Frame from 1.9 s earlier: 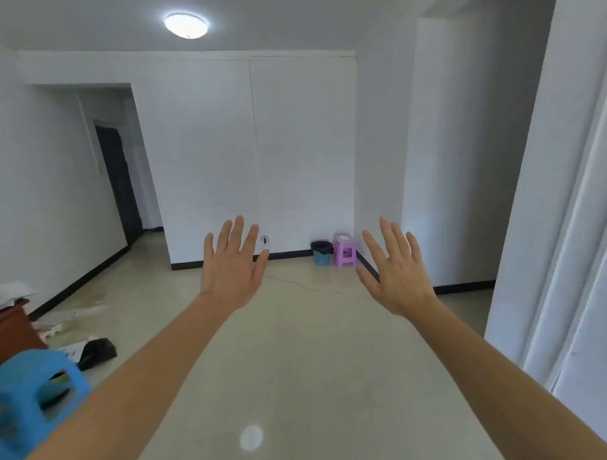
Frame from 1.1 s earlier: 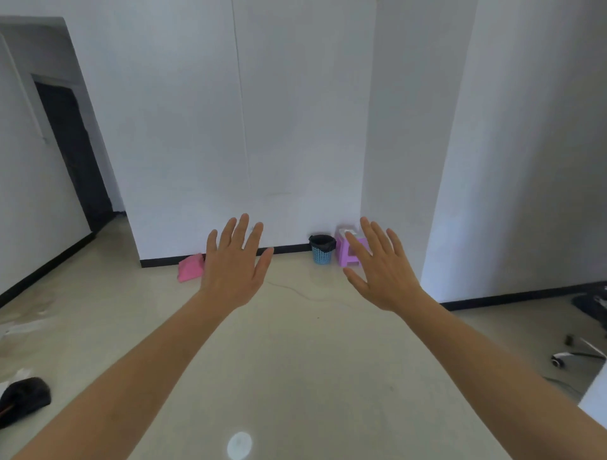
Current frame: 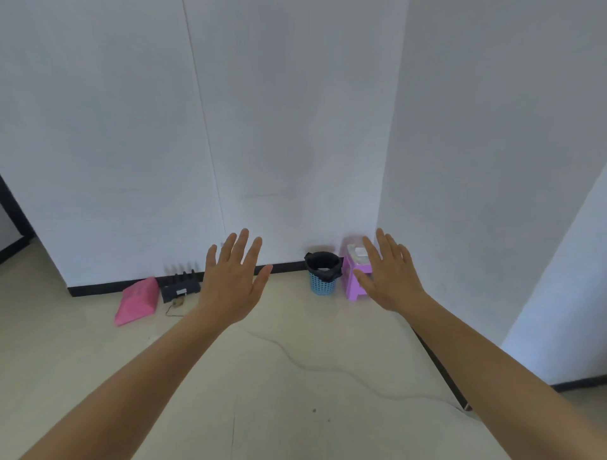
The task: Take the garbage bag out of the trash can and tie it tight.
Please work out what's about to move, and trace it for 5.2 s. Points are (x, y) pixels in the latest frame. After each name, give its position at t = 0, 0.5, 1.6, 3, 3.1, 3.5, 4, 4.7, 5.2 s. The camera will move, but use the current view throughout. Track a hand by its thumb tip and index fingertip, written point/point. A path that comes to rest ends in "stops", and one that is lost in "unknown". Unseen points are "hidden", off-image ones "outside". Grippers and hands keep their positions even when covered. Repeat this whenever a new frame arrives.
left hand: (268, 264)/(256, 245) (312, 206)/(305, 195) (305, 195)/(304, 194) (306, 250)/(305, 252) (311, 248)/(308, 252) (326, 253)/(327, 253) (307, 246)/(309, 242) (314, 247)/(307, 242) (319, 256)/(316, 246)
right hand: (357, 267)/(368, 234) (355, 215)/(361, 201) (333, 206)/(340, 201) (334, 269)/(338, 270) (334, 269)/(336, 269) (332, 268)/(333, 267) (348, 257)/(350, 254) (338, 249)/(348, 251) (328, 259)/(334, 261)

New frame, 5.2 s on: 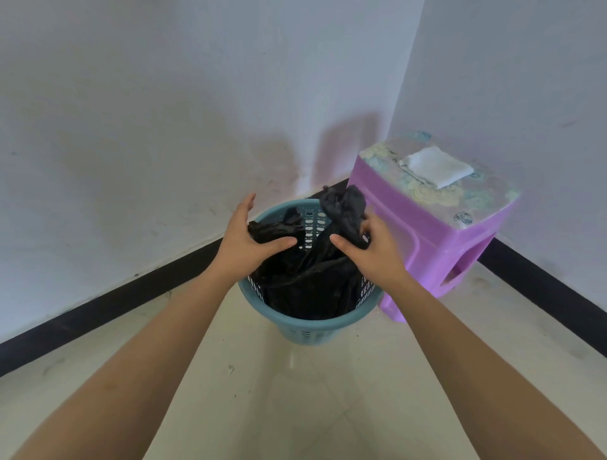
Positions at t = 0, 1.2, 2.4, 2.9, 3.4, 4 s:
black garbage bag: (311, 270) (308, 269) (303, 278) (301, 282) (311, 286) (313, 280)
left hand: (293, 241)/(255, 193) (310, 220)/(305, 228) (277, 199)/(273, 217) (310, 264)/(318, 248) (310, 242)/(305, 258) (293, 224)/(306, 231)
right hand: (333, 238)/(354, 240) (318, 238)/(337, 263) (338, 239)/(337, 268) (314, 258)/(320, 253) (326, 245)/(317, 266) (339, 225)/(333, 217)

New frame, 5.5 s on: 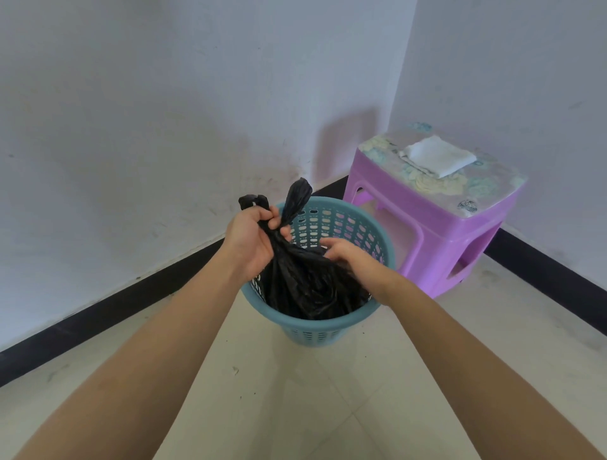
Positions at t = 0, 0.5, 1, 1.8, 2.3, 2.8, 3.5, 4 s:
black garbage bag: (309, 279) (315, 265) (317, 266) (312, 273) (307, 271) (324, 253) (319, 274) (317, 283)
left hand: (273, 218)/(275, 216) (267, 195)/(275, 211) (221, 217)/(224, 232) (260, 175)/(280, 192) (247, 166)/(271, 181) (260, 198)/(259, 223) (297, 200)/(307, 219) (300, 228)/(309, 230)
right hand: (323, 253)/(313, 247) (372, 208)/(342, 210) (430, 241)/(435, 244) (351, 207)/(379, 204) (330, 253)/(342, 237) (364, 224)/(366, 220) (351, 213)/(341, 235) (315, 245)/(323, 254)

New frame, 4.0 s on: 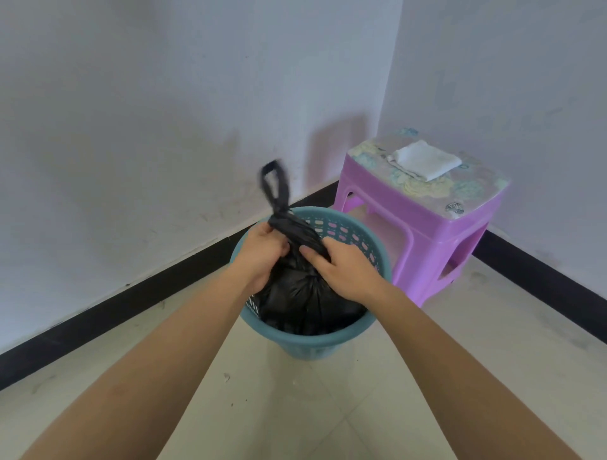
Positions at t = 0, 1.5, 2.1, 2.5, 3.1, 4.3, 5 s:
black garbage bag: (305, 286) (293, 286) (296, 282) (295, 286) (308, 291) (297, 268) (294, 282)
left hand: (289, 232)/(297, 234) (258, 203)/(280, 218) (277, 196)/(292, 193) (283, 258)/(299, 243) (296, 242)/(313, 256) (289, 245)/(270, 234) (294, 256)/(278, 245)
right hand: (303, 248)/(312, 257) (286, 261)/(294, 265) (309, 241)/(309, 258) (301, 243)/(301, 254) (323, 212)/(313, 220) (331, 225)/(324, 218) (307, 262)/(291, 219)

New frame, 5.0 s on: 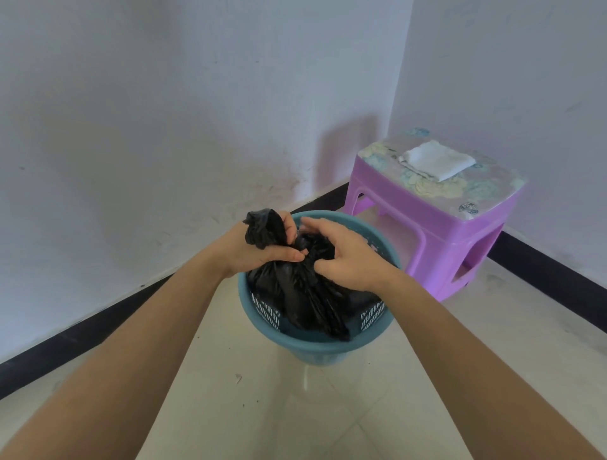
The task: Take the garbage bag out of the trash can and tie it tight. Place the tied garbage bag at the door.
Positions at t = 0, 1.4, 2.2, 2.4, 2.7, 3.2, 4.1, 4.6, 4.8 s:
black garbage bag: (305, 283) (300, 277) (309, 285) (309, 286) (311, 286) (308, 289) (298, 118) hidden hidden
left hand: (305, 257)/(289, 246) (279, 223)/(275, 216) (291, 220)/(303, 221) (269, 214)/(299, 230) (260, 225)/(267, 233) (281, 218)/(256, 182) (267, 42)/(276, 46) unknown
right hand: (318, 263)/(302, 220) (309, 249)/(297, 226) (311, 236)/(312, 238) (317, 238)/(322, 240) (359, 265)/(351, 257) (333, 251)/(337, 250) (322, 65)/(323, 47) unknown

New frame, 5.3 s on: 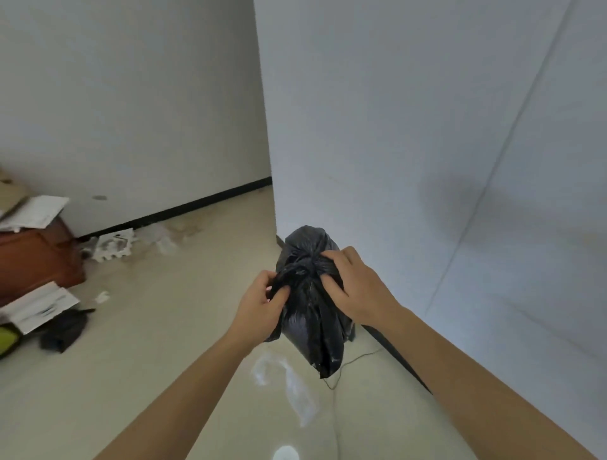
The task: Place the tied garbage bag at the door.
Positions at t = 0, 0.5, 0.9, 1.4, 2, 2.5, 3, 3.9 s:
black garbage bag: (312, 301) (212, 228) (202, 169) (196, 144) (235, 122) (252, 108) (285, 117) (293, 178)
left hand: (286, 284)/(287, 286) (188, 203)/(189, 204) (185, 147)/(185, 147) (184, 125)/(184, 124) (227, 106)/(228, 106) (245, 95)/(246, 94) (279, 100)/(280, 100) (287, 158)/(289, 159)
right hand: (323, 272)/(321, 254) (217, 201)/(218, 192) (203, 146)/(205, 142) (197, 124)/(199, 126) (237, 105)/(240, 106) (254, 95)/(256, 96) (286, 102)/(289, 104) (295, 160)/(296, 162)

